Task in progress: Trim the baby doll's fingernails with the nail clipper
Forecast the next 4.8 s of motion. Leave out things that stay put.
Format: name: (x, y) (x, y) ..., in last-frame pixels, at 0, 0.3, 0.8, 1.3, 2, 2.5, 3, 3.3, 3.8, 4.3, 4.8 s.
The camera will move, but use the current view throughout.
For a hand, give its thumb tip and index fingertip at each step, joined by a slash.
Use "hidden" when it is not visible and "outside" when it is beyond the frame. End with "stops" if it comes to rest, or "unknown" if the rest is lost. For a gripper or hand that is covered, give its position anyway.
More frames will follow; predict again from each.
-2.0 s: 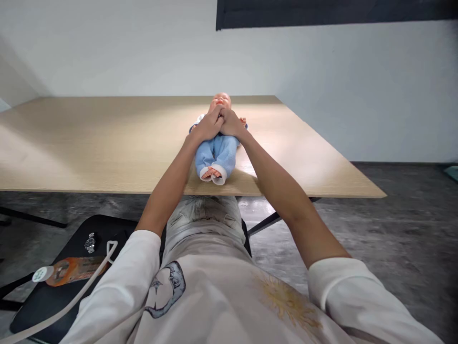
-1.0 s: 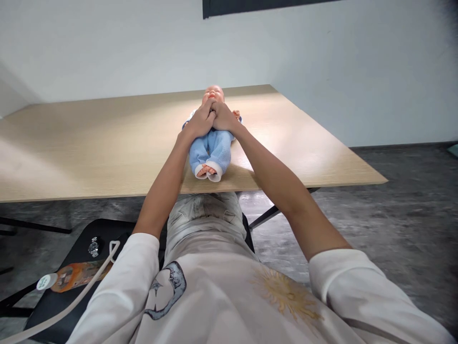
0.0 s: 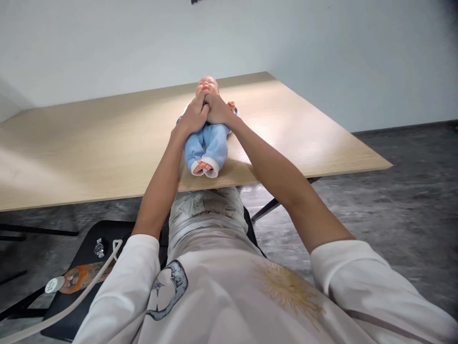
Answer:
left hand: (213, 105)/(215, 95) (212, 103)/(213, 95) (211, 102)/(215, 94) (212, 104)/(217, 95) (210, 106)/(216, 97) (204, 111)/(210, 99) (204, 109)/(208, 100) (205, 108)/(208, 97) (204, 110)/(209, 103) (204, 110)/(208, 107) (204, 111)/(208, 108)
right hand: (201, 117)/(203, 110) (192, 115)/(197, 110) (197, 117)/(198, 111) (202, 117)/(201, 111) (202, 117)/(198, 114) (202, 118)/(195, 115) (201, 116)/(198, 115) (200, 114)/(199, 113) (200, 116)/(195, 114) stops

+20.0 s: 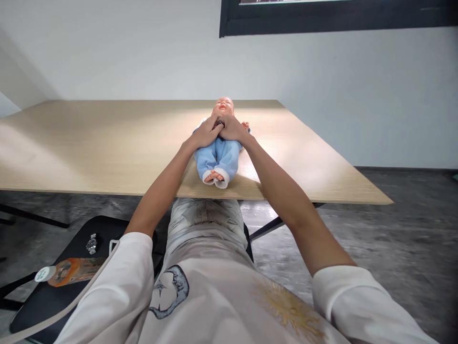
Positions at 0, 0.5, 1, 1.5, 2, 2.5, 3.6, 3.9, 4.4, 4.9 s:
left hand: (221, 126)/(225, 124) (224, 125)/(226, 124) (224, 127)/(226, 123) (224, 126)/(226, 124) (223, 126)/(225, 124) (223, 126)/(226, 123) (225, 126)/(227, 124) (224, 126)/(228, 124) (230, 122)/(233, 124) (230, 123)/(236, 122)
right hand: (213, 133)/(210, 129) (211, 133)/(215, 132) (213, 133)/(217, 131) (214, 132)/(216, 131) (214, 131)/(216, 130) (215, 133)/(219, 131) (212, 135)/(216, 131) (211, 135)/(216, 131) (210, 134)/(215, 132) (212, 135)/(219, 131)

